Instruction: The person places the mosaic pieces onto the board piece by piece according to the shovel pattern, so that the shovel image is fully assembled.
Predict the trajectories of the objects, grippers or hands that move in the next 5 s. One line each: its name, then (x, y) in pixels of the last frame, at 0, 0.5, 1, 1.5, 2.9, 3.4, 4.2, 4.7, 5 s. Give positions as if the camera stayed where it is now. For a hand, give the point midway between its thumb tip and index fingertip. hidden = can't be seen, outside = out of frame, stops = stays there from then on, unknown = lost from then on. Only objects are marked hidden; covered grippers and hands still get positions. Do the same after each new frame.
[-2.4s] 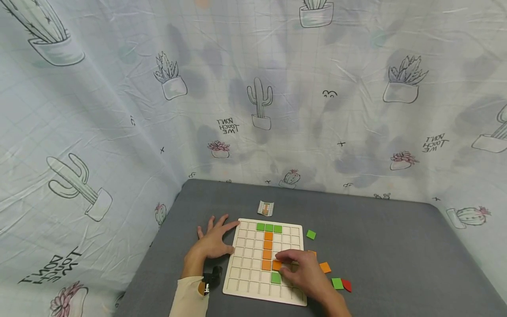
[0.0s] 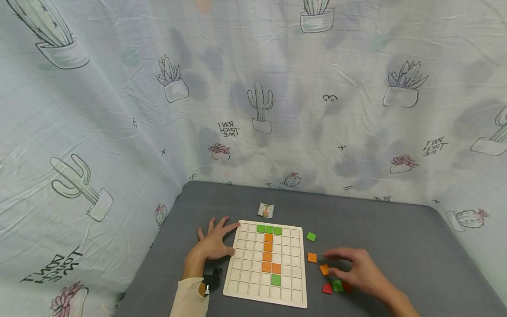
orange square tile: (325, 269) (325, 269) (325, 270) (325, 268) (286, 256) (274, 257) (259, 261) stops
right hand: (324, 267) (324, 270) (323, 271) (324, 270) (287, 258) (274, 259) (256, 264) (253, 266) (252, 267)

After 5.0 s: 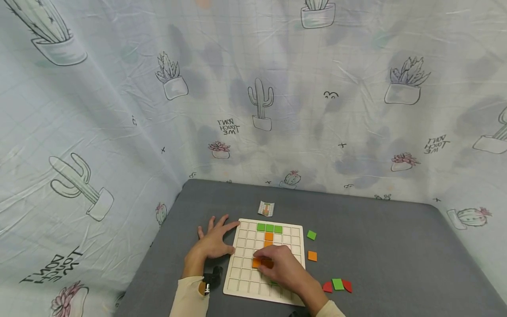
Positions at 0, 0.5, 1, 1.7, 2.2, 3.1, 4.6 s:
right hand: (252, 266) (252, 266) (254, 265) (281, 265) (310, 264) (317, 258) (313, 257)

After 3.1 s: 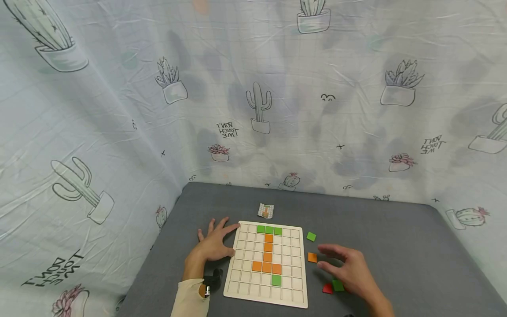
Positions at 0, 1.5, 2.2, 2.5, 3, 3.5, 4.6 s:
orange square tile: (312, 258) (313, 257) (307, 256) (300, 259) (284, 265) (272, 273) (266, 277)
right hand: (316, 259) (313, 258) (306, 257) (300, 260) (284, 267) (271, 275) (263, 282)

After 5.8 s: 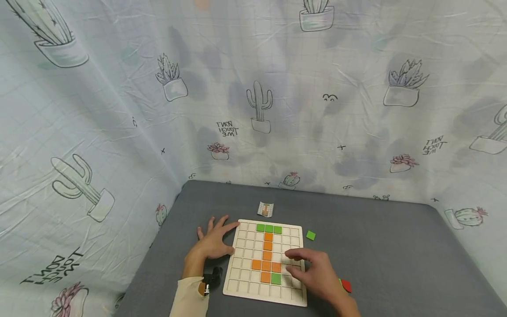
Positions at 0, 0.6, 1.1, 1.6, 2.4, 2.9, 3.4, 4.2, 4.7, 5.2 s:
green square tile: (311, 235) (311, 235) (311, 235) (311, 235) (311, 235) (311, 235) (311, 234) (313, 237) (309, 240) (298, 248)
right hand: (284, 264) (314, 245) (325, 238) (324, 235) (314, 234) (313, 234) (312, 235) (314, 237) (310, 241) (298, 250)

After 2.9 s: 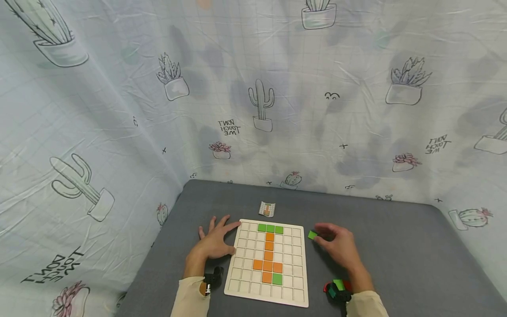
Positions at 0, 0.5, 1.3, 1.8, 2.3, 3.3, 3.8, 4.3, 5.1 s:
green square tile: (312, 235) (312, 235) (314, 237) (311, 240) (299, 249) (272, 265) (263, 270) (257, 274) (256, 276)
right hand: (314, 234) (313, 236) (315, 238) (311, 241) (299, 250) (271, 266) (260, 273) (255, 277) (251, 279)

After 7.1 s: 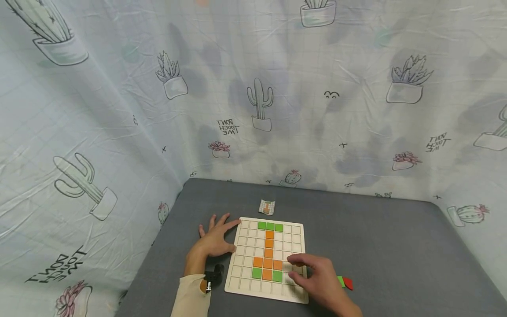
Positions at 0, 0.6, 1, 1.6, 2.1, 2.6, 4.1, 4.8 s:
red quarter-circle tile: (349, 283) (349, 283) (349, 283) (349, 283) (348, 283) (348, 280) (264, 278) (258, 285)
right hand: (286, 270) (323, 272) (339, 280) (346, 285) (347, 287) (346, 281) (261, 281) (252, 291)

